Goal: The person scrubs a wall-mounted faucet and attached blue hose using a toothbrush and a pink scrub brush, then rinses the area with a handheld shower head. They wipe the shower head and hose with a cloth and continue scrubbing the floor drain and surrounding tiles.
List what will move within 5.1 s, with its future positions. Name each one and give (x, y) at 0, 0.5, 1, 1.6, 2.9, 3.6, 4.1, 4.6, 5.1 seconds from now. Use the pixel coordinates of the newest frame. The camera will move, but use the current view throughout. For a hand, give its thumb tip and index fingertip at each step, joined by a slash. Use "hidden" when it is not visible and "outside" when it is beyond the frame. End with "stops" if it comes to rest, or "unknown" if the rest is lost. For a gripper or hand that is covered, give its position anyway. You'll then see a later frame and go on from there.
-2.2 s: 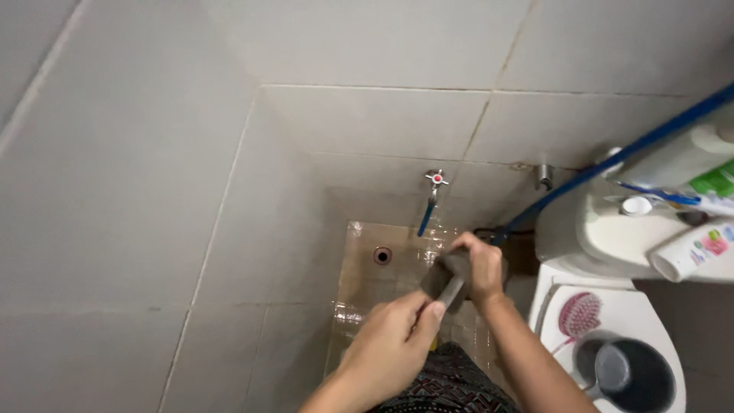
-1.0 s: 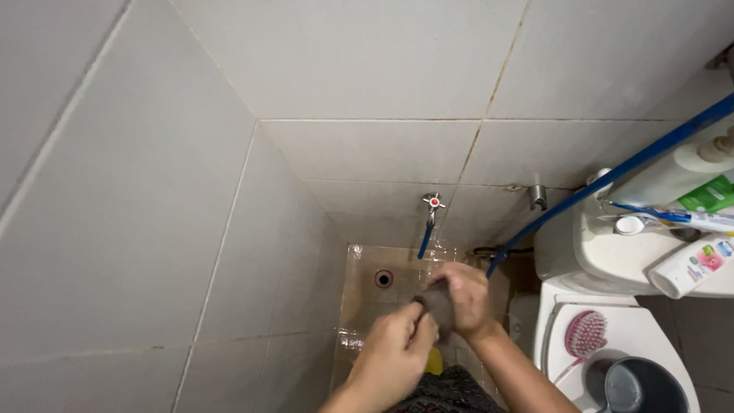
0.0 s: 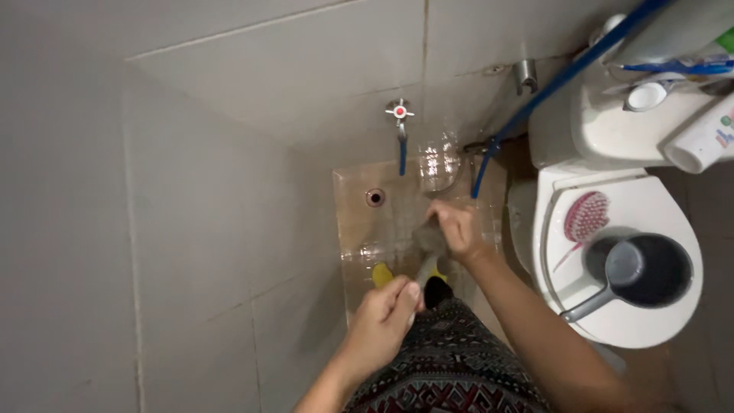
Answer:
gray cloth: (431, 237) (411, 299) (415, 290) (411, 284) (400, 307) (404, 288) (407, 294) (431, 258) (445, 250)
handheld shower head with metal hose: (423, 275) (407, 309) (403, 306) (400, 300) (396, 315) (404, 302) (400, 304) (427, 296) (432, 305)
left hand: (416, 289)/(417, 312) (429, 292)/(427, 296) (415, 297)/(419, 314) (411, 300)/(414, 311) (414, 306)/(414, 306) (414, 296)/(411, 302) (416, 297)/(420, 309) (423, 314)/(429, 333) (430, 334)/(435, 359)
right hand: (445, 211)/(436, 218) (417, 254)/(414, 263) (421, 252)/(419, 261) (413, 248)/(414, 256) (399, 269)/(399, 274) (401, 258)/(401, 265) (409, 257)/(409, 263) (431, 231)/(427, 242) (444, 220)/(440, 231)

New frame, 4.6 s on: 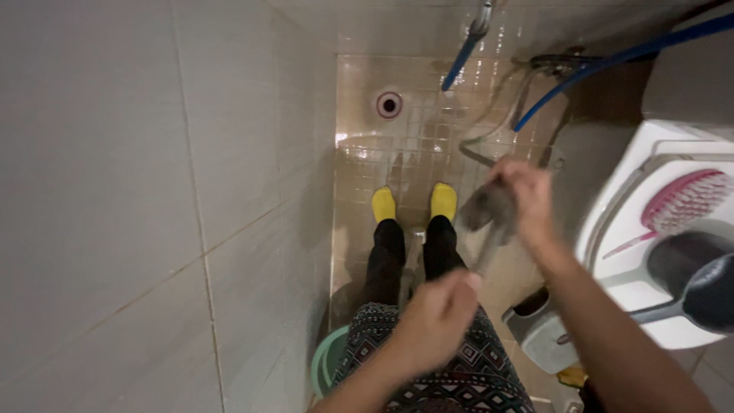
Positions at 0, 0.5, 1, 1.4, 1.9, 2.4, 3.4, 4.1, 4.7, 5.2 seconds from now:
gray cloth: (487, 209) (497, 202) (471, 243) (479, 222) (478, 238) (463, 231) (473, 212) (469, 215) (520, 210) (544, 199)
handheld shower head with metal hose: (483, 262) (486, 276) (453, 252) (473, 250) (467, 257) (456, 251) (469, 252) (467, 251) (478, 244) (484, 236)
left hand: (473, 285)/(469, 307) (476, 313)/(469, 342) (472, 257)/(475, 247) (475, 258)/(468, 284) (476, 258)/(469, 273) (467, 259)/(460, 274) (466, 268)/(461, 297) (465, 276)/(456, 296) (477, 263)/(470, 286) (480, 258)/(479, 264)
right hand: (505, 175)/(487, 187) (515, 164)/(500, 177) (475, 203)/(474, 211) (487, 189)/(479, 195) (476, 205)/(472, 214) (476, 191)/(467, 197) (479, 176)/(469, 185) (477, 177)/(471, 187) (523, 166)/(492, 167) (487, 196)/(487, 178)

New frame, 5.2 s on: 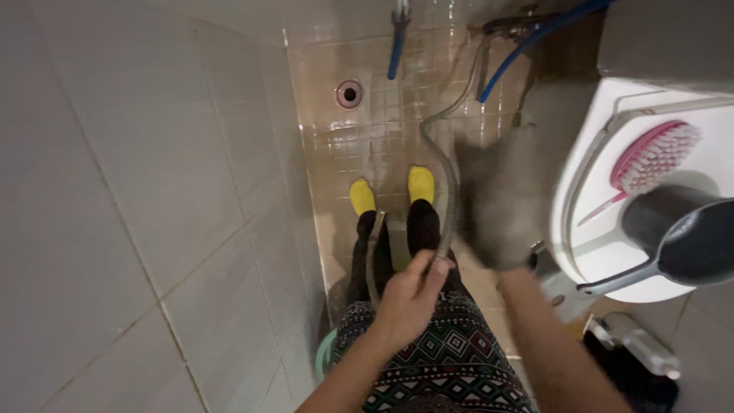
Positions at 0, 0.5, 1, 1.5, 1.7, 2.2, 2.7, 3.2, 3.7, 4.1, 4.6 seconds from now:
gray cloth: (502, 195) (446, 224) (434, 190) (432, 202) (421, 213) (442, 203) (477, 224) (436, 229) (445, 191) (434, 220) (448, 170)
handheld shower head with metal hose: (446, 239) (438, 262) (439, 239) (441, 260) (447, 245) (447, 256) (438, 260) (438, 253) (429, 247) (429, 241) (445, 231)
left hand: (442, 263)/(444, 267) (442, 257)/(452, 273) (443, 240)/(450, 256) (445, 248)/(446, 279) (448, 247)/(453, 277) (447, 259)/(448, 290) (436, 260)/(435, 291) (442, 261)/(433, 291) (428, 261)/(430, 286) (447, 238)/(447, 252) (434, 248)/(437, 272)
right hand: (445, 197)/(444, 177) (434, 224)/(439, 220) (406, 194)/(424, 182) (430, 226)/(426, 234) (443, 214)/(444, 230) (512, 167)/(482, 165) (532, 196)/(529, 189) (438, 226)/(438, 229) (462, 175)/(458, 170) (452, 214)/(448, 207) (470, 166)/(459, 154)

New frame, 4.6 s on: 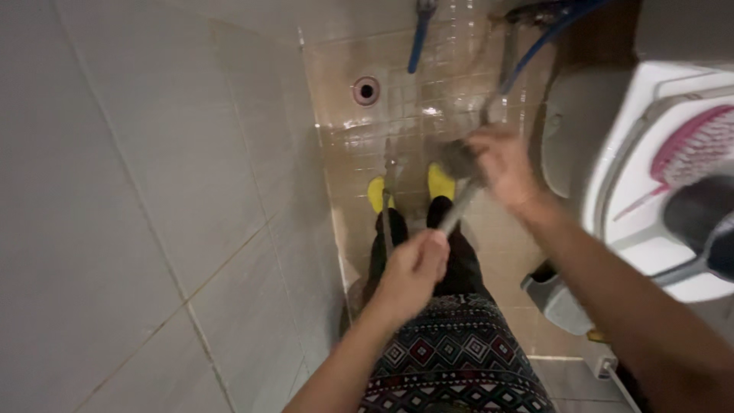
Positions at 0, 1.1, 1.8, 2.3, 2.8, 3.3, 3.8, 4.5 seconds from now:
gray cloth: (456, 158) (474, 149) (471, 163) (468, 127) (489, 126) (471, 146) (442, 167) (470, 141)
handheld shower head with metal hose: (451, 220) (470, 225) (470, 184) (465, 167) (482, 175) (484, 179) (462, 184) (466, 179)
left hand: (439, 238)/(442, 263) (455, 244)/(452, 275) (476, 184)/(470, 194) (457, 179)/(453, 198) (469, 192)/(463, 215) (477, 193)/(470, 216) (465, 184)/(457, 204) (459, 194)/(452, 212)
right hand: (478, 154)/(468, 142) (494, 138)/(482, 132) (485, 154)/(479, 149) (478, 125)/(474, 121) (495, 120)/(490, 113) (491, 132)/(480, 128) (472, 144)/(462, 140) (479, 125)/(466, 117)

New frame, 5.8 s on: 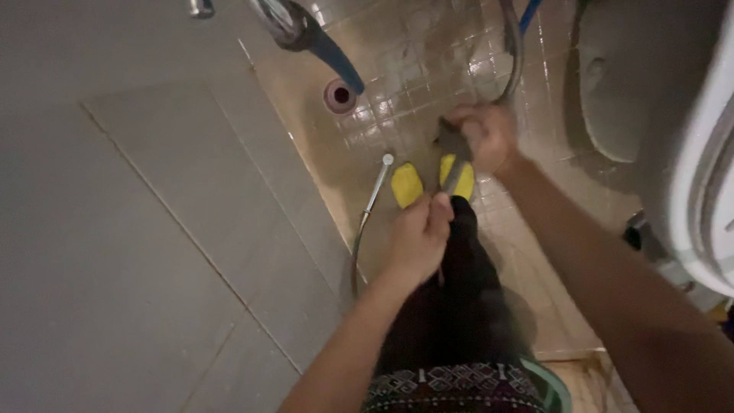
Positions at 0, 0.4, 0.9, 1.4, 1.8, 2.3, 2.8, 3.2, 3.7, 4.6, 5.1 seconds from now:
gray cloth: (453, 139) (453, 141) (426, 154) (467, 132) (434, 158) (427, 153) (468, 110) (450, 132) (404, 151) (418, 146) (522, 86)
handheld shower head with metal hose: (448, 189) (452, 203) (409, 215) (436, 177) (434, 186) (418, 170) (442, 157) (437, 164) (408, 175) (418, 161) (433, 150)
left hand: (442, 196)/(444, 212) (444, 222)/(447, 242) (443, 178)/(435, 174) (424, 189)/(421, 195) (442, 183)/(432, 187) (433, 170)/(426, 178) (433, 172)/(423, 185) (431, 173)/(423, 185) (412, 177)/(408, 183) (412, 171)/(405, 185) (474, 88)/(476, 102)
right hand: (457, 134)/(449, 127) (471, 129)/(459, 123) (432, 157)/(430, 152) (475, 141)/(472, 132) (451, 154)/(448, 147) (452, 141)/(448, 135) (482, 96)/(476, 95) (465, 120)/(460, 116) (425, 147)/(423, 147) (445, 132)/(448, 132) (532, 82)/(549, 78)

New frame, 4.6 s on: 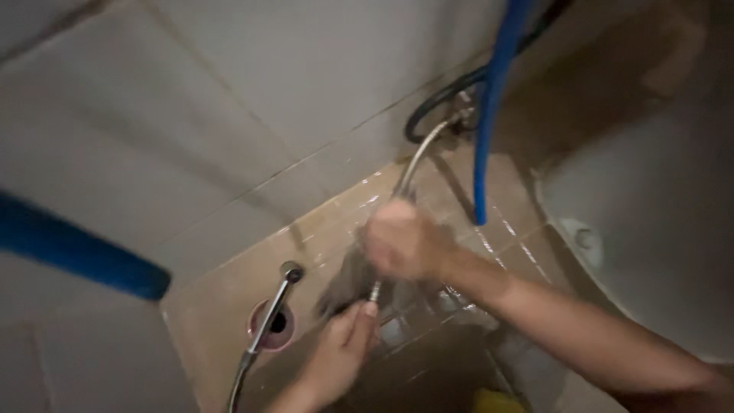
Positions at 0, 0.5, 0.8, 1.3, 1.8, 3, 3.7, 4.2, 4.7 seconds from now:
gray cloth: (353, 275) (442, 148) (396, 171) (411, 166) (424, 166) (439, 162) (434, 214) (395, 205) (405, 195)
handheld shower head with metal hose: (374, 295) (389, 270) (384, 283) (377, 274) (379, 264) (401, 215) (407, 229) (398, 262) (408, 262)
left hand: (371, 312)/(374, 336) (391, 177)/(407, 191) (394, 183)/(410, 181) (394, 188)/(405, 181) (393, 189)/(402, 174) (395, 203)/(407, 228) (401, 203)/(413, 239) (402, 235)/(414, 258) (406, 273)/(410, 299)
right hand: (380, 240)/(386, 238) (449, 137)/(466, 126) (401, 172)/(403, 159) (411, 174)/(413, 163) (421, 163)/(424, 152) (453, 118)/(446, 121) (421, 171)/(422, 172) (393, 220)/(395, 210) (398, 213)/(398, 208)

